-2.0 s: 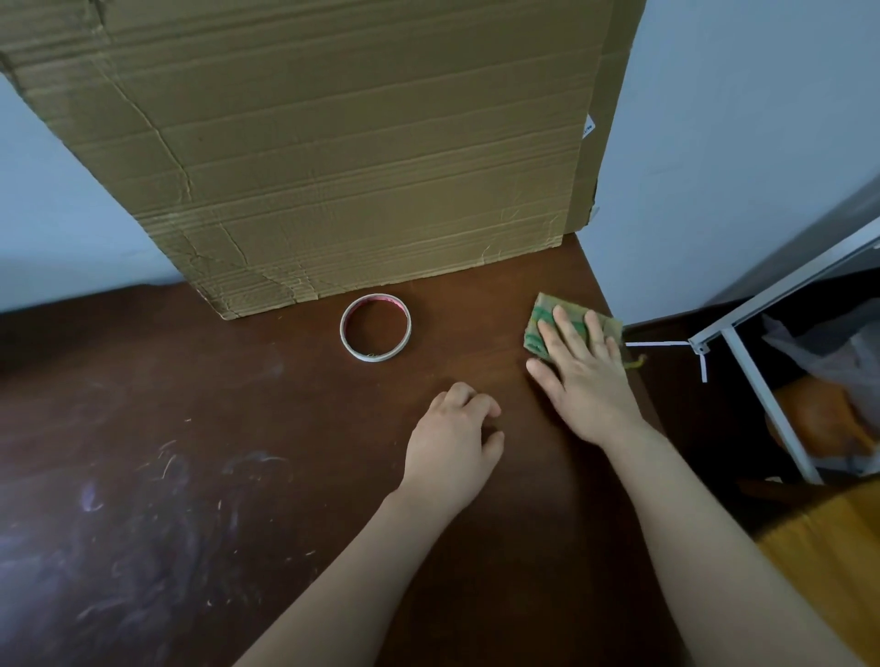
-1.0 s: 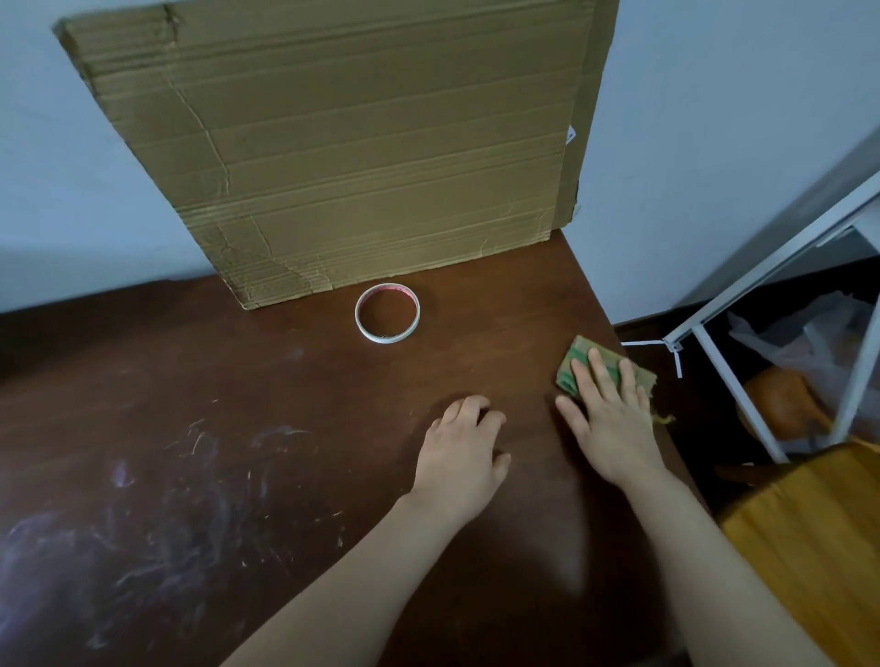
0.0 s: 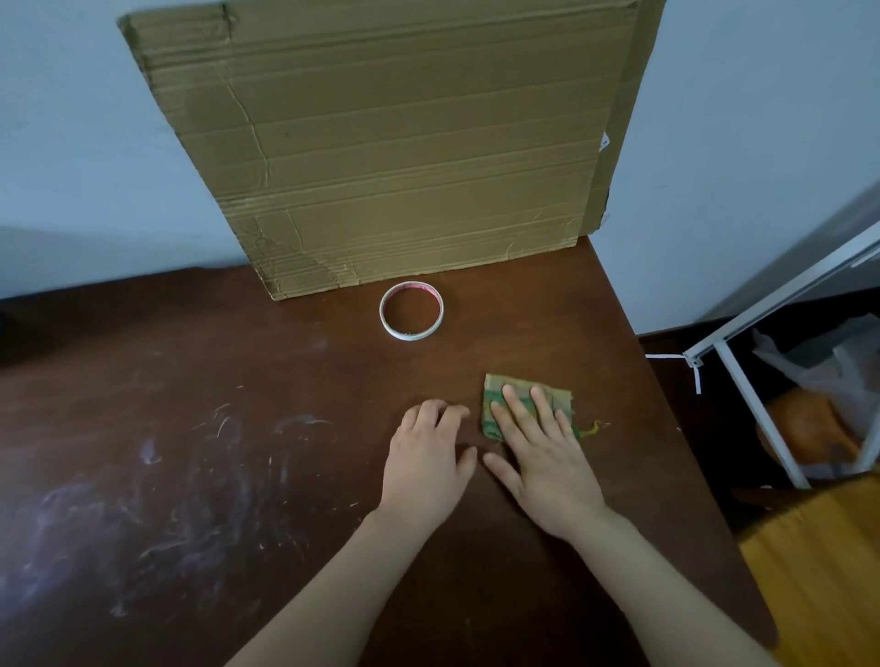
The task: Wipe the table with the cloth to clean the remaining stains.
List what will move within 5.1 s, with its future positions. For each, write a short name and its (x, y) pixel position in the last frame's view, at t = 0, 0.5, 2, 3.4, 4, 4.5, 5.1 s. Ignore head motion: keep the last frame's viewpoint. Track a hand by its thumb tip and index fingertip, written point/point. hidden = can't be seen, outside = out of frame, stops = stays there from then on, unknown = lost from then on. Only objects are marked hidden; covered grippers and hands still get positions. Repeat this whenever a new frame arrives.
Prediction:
folded green and tan striped cloth: (527, 408) (484, 399) (330, 355) (304, 415) (311, 484) (338, 468) (369, 490)
left hand: (475, 439)/(469, 402) (450, 448)/(439, 407) (290, 418)/(282, 377) (259, 444)/(262, 392) (265, 504)/(271, 448) (286, 518)/(296, 462) (321, 501)/(329, 451)
right hand: (486, 452)/(493, 395) (447, 435)/(453, 384) (293, 387)/(303, 352) (278, 451)/(275, 417) (285, 544)/(274, 490) (307, 512)/(308, 454) (336, 538)/(333, 477)

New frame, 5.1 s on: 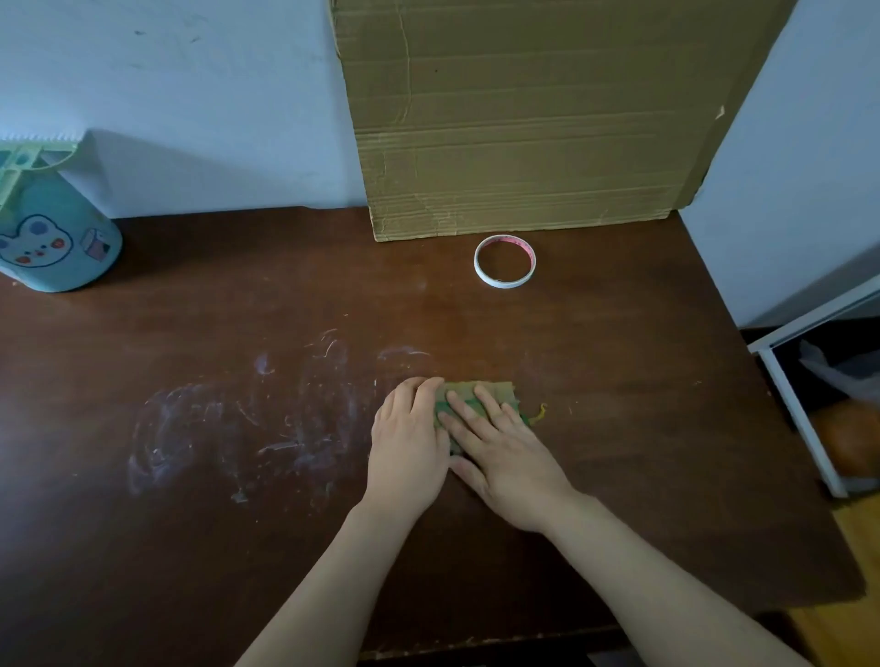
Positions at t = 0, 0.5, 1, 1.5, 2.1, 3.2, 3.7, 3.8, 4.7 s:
folded green and tan striped cloth: (476, 414) (523, 381) (568, 359) (592, 356) (641, 354) (742, 387) (707, 397) (682, 405) (537, 437)
left hand: (430, 419)/(437, 377) (456, 421)/(465, 373) (494, 419)/(502, 375) (522, 423)/(528, 380) (572, 412)/(579, 372) (654, 434)/(666, 394) (612, 450)/(623, 405) (596, 451)/(602, 405) (461, 453)/(456, 417)
right hand: (446, 453)/(438, 401) (493, 409)/(491, 365) (530, 381)/(537, 341) (553, 374)/(560, 336) (600, 369)/(608, 333) (697, 399)/(709, 365) (654, 405)/(673, 372) (628, 417)/(647, 378) (493, 465)/(503, 412)

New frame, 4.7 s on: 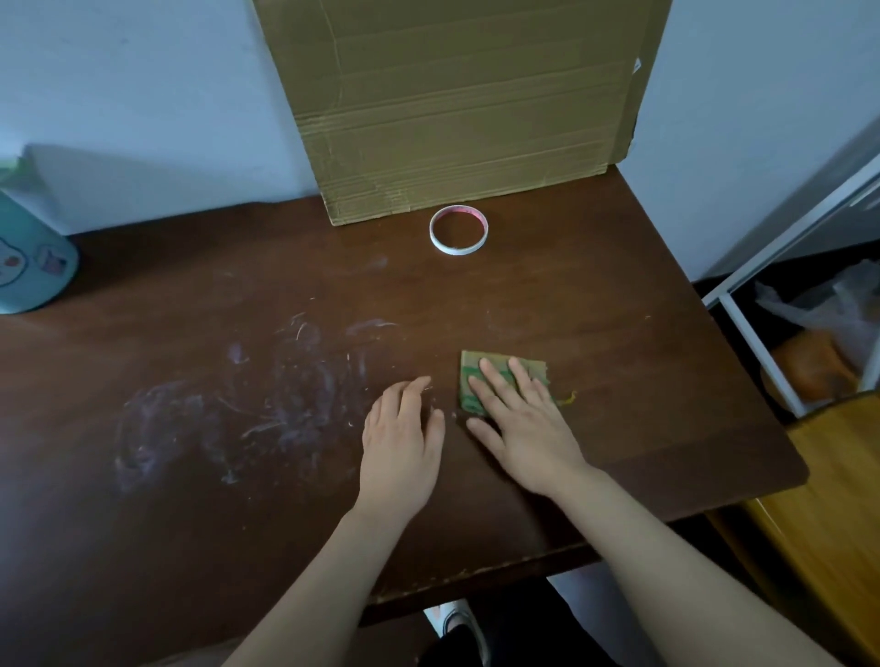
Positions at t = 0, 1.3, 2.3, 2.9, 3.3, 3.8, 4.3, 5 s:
folded green and tan striped cloth: (505, 384) (573, 380) (698, 405) (725, 448) (637, 484) (567, 448) (519, 444) (431, 452)
left hand: (434, 406)/(426, 376) (518, 437)/(510, 401) (661, 446)/(648, 410) (660, 473)/(651, 434) (593, 491)/(585, 446) (488, 510)/(482, 464) (432, 527)/(427, 481) (354, 518)/(350, 482)
right hand: (466, 414)/(471, 367) (536, 409)/(541, 363) (655, 431)/(657, 391) (681, 471)/(678, 432) (581, 523)/(590, 478) (515, 480)/(532, 426) (471, 478)/(488, 425) (380, 498)/(397, 436)

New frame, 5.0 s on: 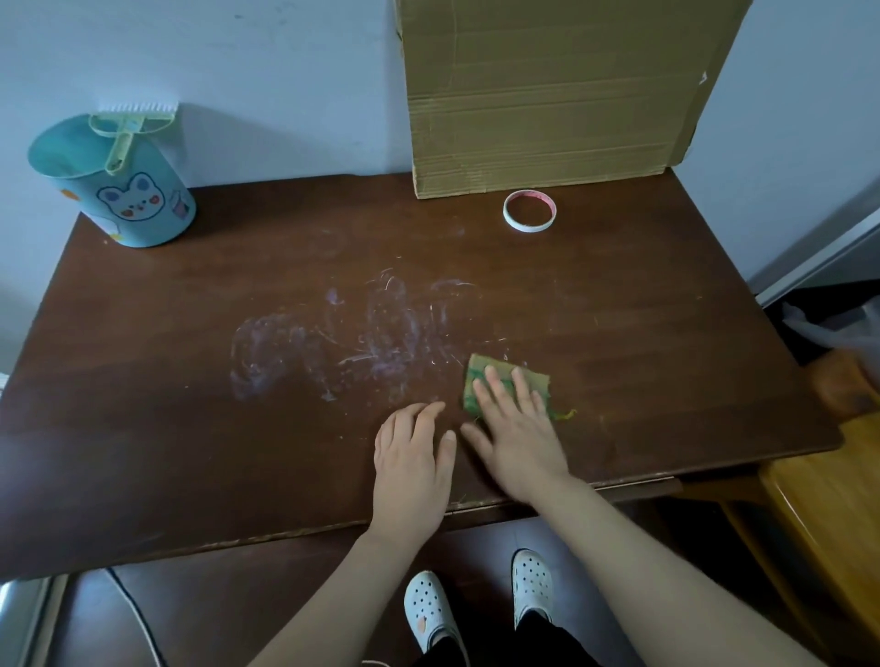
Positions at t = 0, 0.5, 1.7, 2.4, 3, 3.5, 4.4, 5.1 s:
folded green and tan striped cloth: (506, 389) (514, 369) (492, 322) (422, 290) (428, 254) (436, 233) (357, 215) (345, 189)
left hand: (445, 430)/(439, 403) (429, 419)/(426, 393) (387, 385)/(384, 358) (384, 333)/(380, 315) (394, 291)/(389, 279) (375, 278)/(371, 266) (320, 240)/(319, 229) (303, 227)/(302, 216)
right hand: (461, 423)/(474, 375) (471, 393)/(486, 352) (447, 339)/(471, 308) (388, 312)/(401, 280) (395, 273)/(406, 248) (402, 247)/(416, 225) (335, 231)/(340, 210) (319, 206)/(326, 185)

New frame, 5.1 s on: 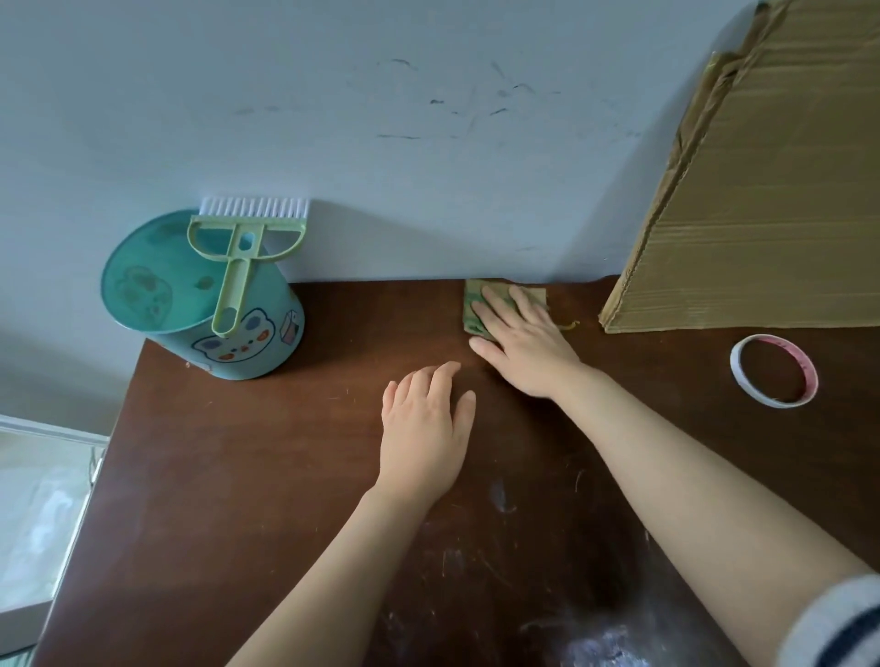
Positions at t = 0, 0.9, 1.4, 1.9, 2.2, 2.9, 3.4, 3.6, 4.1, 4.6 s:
folded green and tan striped cloth: (505, 309) (410, 373) (453, 402) (504, 397) (509, 511) (598, 478) (640, 501) (646, 425) (704, 467) (728, 568)
left hand: (465, 388)/(454, 359) (401, 411)/(397, 396) (423, 446)/(416, 423) (459, 488)/(449, 459) (475, 507)/(467, 479) (521, 528)/(511, 498) (582, 528)/(567, 495) (599, 537)/(583, 500) (643, 575)/(617, 531) (670, 646)/(647, 587)
right hand: (471, 335)/(474, 295) (394, 418)/(375, 372) (420, 443)/(418, 389) (461, 428)/(468, 376) (480, 572)/(468, 490) (563, 514)/(560, 447) (613, 549)/(597, 470) (605, 453)/(608, 401) (662, 498)/(658, 437) (689, 604)/(684, 526)

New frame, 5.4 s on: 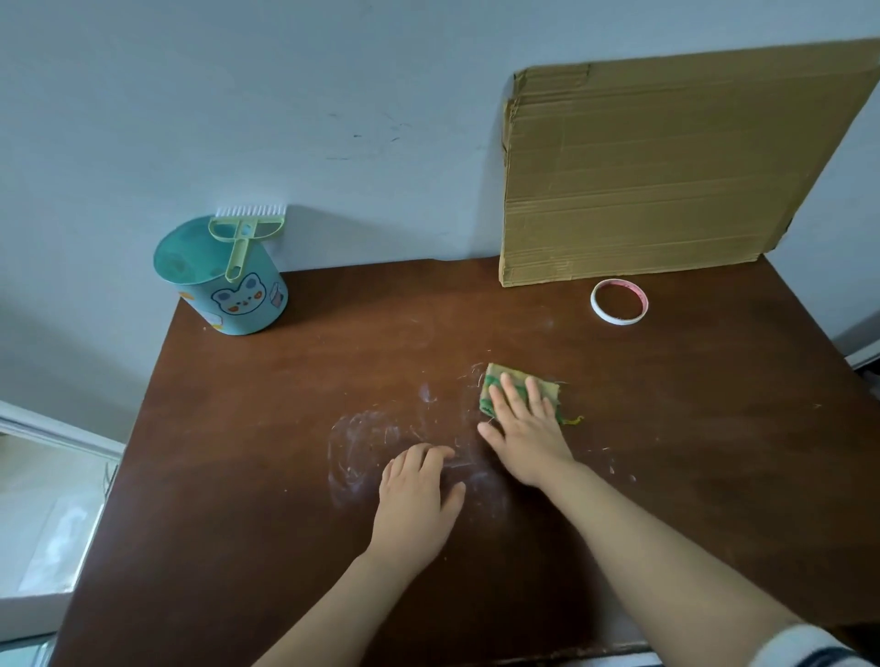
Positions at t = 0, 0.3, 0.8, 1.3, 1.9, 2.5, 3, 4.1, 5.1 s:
folded green and tan striped cloth: (520, 395) (483, 448) (411, 456) (381, 457) (424, 517) (489, 505) (563, 491) (555, 522) (524, 604)
left hand: (461, 474)/(455, 444) (439, 472)/(433, 442) (394, 470)/(391, 448) (371, 486)/(371, 475) (384, 531)/(383, 492) (457, 519)/(449, 482) (489, 532)/(479, 490) (451, 571)/(446, 525) (468, 622)/(463, 569)
right hand: (480, 418)/(493, 380) (460, 484)/(457, 433) (388, 510)/(381, 456) (361, 504)/(351, 457) (394, 569)/(394, 503) (468, 547)/(463, 495) (520, 528)/(531, 470) (519, 554)/(524, 498) (472, 663)/(484, 599)

